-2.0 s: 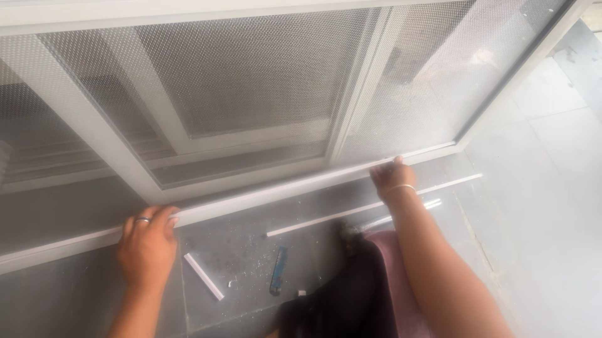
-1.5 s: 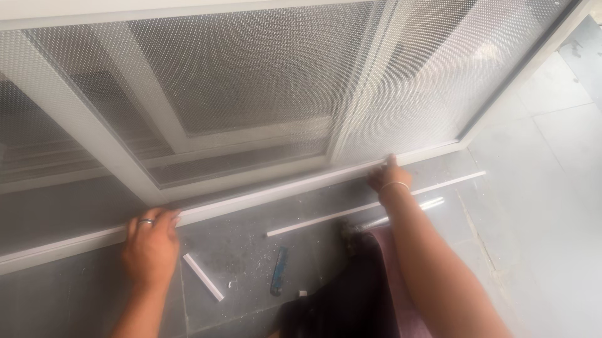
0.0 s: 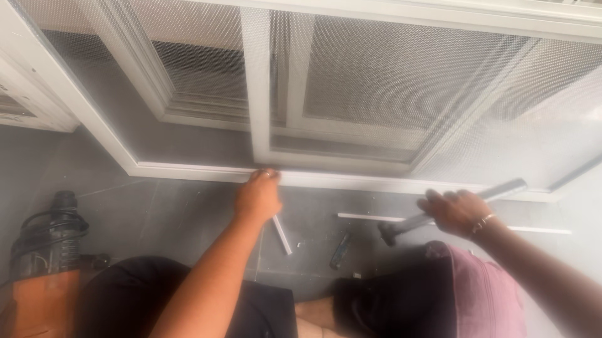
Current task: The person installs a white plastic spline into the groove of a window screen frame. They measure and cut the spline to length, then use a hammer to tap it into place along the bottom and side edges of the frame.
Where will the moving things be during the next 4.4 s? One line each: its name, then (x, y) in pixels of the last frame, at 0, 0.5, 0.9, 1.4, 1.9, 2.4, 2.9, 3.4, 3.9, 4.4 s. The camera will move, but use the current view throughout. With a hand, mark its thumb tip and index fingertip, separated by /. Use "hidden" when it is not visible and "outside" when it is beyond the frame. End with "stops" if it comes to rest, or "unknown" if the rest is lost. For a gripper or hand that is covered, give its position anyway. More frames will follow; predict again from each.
metal-handled hammer: (442, 213) (395, 189) (395, 177) (374, 194) (310, 168) (289, 168) (241, 164) (187, 159) (365, 190) (444, 195)
left hand: (270, 197)/(277, 176) (275, 195)/(278, 177) (277, 193)/(278, 177) (279, 197)/(278, 177) (206, 187)/(205, 171) (213, 177)/(206, 167) (151, 159)/(122, 162) (143, 160)/(137, 163) (184, 136)/(178, 141) (349, 198)/(348, 176)
right hand: (430, 211)/(431, 211) (388, 189)/(377, 181) (390, 173)/(382, 170) (361, 198)/(368, 196) (293, 175)/(298, 166) (264, 174)/(272, 167) (215, 170)/(226, 160) (168, 163)/(182, 158) (343, 194)/(356, 188) (419, 192)/(434, 197)

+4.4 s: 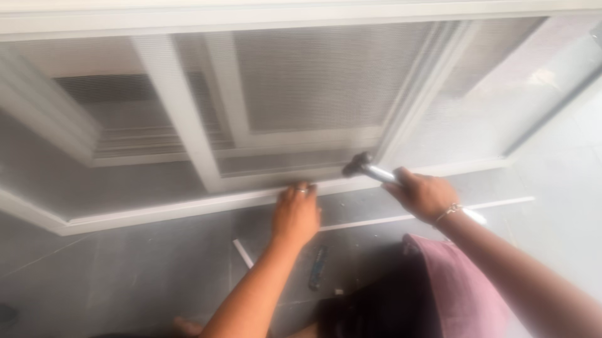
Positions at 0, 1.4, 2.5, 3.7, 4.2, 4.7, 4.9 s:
metal-handled hammer: (409, 186) (527, 195) (521, 228) (463, 232) stops
left hand: (314, 209)/(310, 185) (308, 207)/(303, 193) (310, 211)/(305, 191) (299, 206)/(294, 200) (301, 206)/(298, 197) (349, 205)/(353, 184) (399, 194)/(400, 178)
right hand: (384, 189)/(400, 190) (494, 183)/(503, 196) (483, 212)/(489, 216) (493, 176)/(484, 171) (437, 179)/(425, 177) (432, 183)/(418, 175) (431, 185)/(417, 176)

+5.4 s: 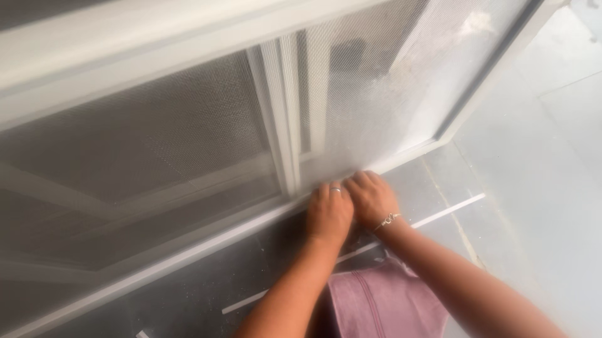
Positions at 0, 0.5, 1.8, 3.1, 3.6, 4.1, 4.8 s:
white mesh window screen frame: (202, 155) (202, 155) (117, 207) (177, 202) (174, 208) (75, 74) hidden
long white plastic spline: (235, 231) (235, 231) (235, 231) (230, 252) (238, 262) (204, 233) hidden
left hand: (341, 199)/(341, 195) (254, 243)/(247, 216) (105, 312)/(100, 309) (208, 273)/(209, 256) (216, 276)/(223, 265) (133, 333)/(134, 301) unknown
right hand: (351, 191)/(346, 185) (299, 214)/(286, 201) (49, 130)/(27, 35) (140, 129)/(143, 23) (160, 94)/outside unknown

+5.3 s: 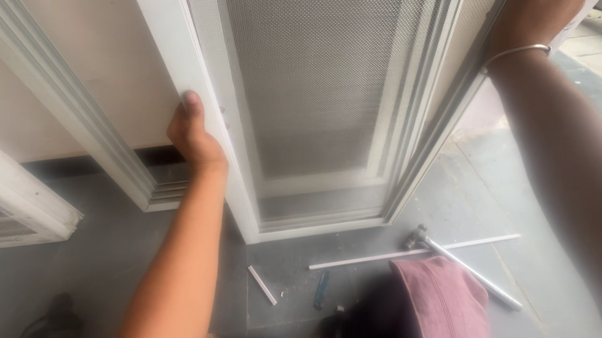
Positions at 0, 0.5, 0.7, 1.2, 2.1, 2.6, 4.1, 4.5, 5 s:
white mesh window screen frame: (325, 66) (316, 107) (317, 119) (314, 127) stops
long white plastic spline: (202, 56) (224, 98) (226, 108) (204, 119) hidden hidden hidden hidden hidden
white plastic spline strip: (415, 252) (415, 252) (415, 252) (414, 258) (336, 230) (349, 225) (358, 234) (345, 229) (345, 229)
metal-handled hammer: (461, 266) (461, 266) (461, 266) (468, 264) (484, 289) (462, 263) stops
left hand: (186, 94)/(207, 98) (240, 154)/(208, 143) (244, 175)/(205, 163) (320, 280)/(317, 269) (241, 241)/(240, 235) (255, 238)/(256, 235) (256, 227)/(236, 230) (264, 230)/(241, 227) (270, 228)/(249, 229)
right hand: outside (437, 59)/(457, 40) (416, 92)/(443, 71) (440, 269)/(452, 274) (470, 269)/(473, 269) (403, 217)/(384, 221) (369, 232)/(380, 217) (265, 212)/(239, 212) (259, 218)/(245, 208)

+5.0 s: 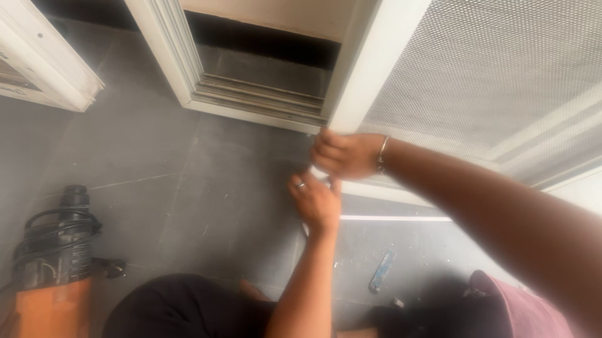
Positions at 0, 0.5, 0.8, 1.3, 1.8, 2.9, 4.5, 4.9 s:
white plastic spline strip: (442, 219) (442, 219) (442, 219) (442, 219) (442, 219) (460, 224) (457, 205) (461, 206)
blue utility knife: (381, 272) (381, 272) (381, 272) (381, 272) (381, 272) (381, 272) (500, 237) (491, 231)
left hand: (332, 175)/(307, 168) (317, 182)/(295, 168) (312, 181)/(291, 169) (316, 184)/(295, 173) (313, 183)/(295, 171) (325, 201)/(325, 188) (353, 189)/(359, 184) (367, 196)/(374, 185)
right hand: (331, 164)/(319, 147) (353, 210)/(346, 187) (342, 204)/(330, 175) (338, 207)/(331, 178) (343, 208)/(329, 176) (408, 214)/(398, 205) (506, 229)/(505, 226) (487, 204)/(486, 203)

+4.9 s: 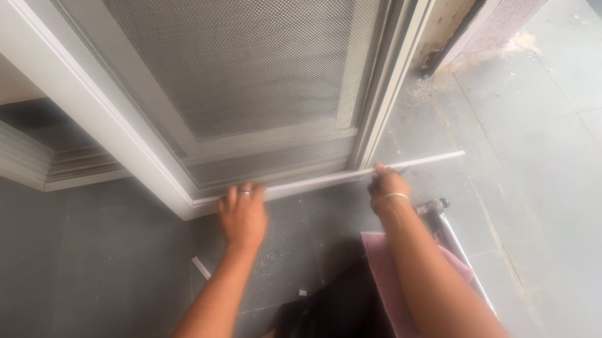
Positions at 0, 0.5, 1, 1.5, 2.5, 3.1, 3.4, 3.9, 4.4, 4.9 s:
white plastic spline strip: (331, 177) (330, 178) (331, 179) (330, 180) (304, 218) (233, 249) (234, 249) (231, 252) (233, 252) (236, 251)
blue utility knife: (375, 188) (373, 188) (363, 182) (357, 182) (391, 199) (268, 244) (256, 243) (256, 246) (254, 244) (260, 243)
left hand: (257, 200)/(260, 188) (331, 179)/(332, 174) (328, 177)/(329, 175) (326, 177)/(330, 173) (323, 208)/(326, 201) (257, 239)/(253, 240) (262, 235)/(257, 237) (262, 238)/(256, 238) stops
right hand: (378, 162)/(380, 161) (379, 169)/(385, 170) (359, 184)/(357, 189) (355, 183)/(352, 189) (383, 196)/(382, 191) (281, 244)/(283, 234) (274, 246)/(278, 238) (272, 249)/(279, 250) (271, 249)/(278, 251) (278, 252)/(281, 251)

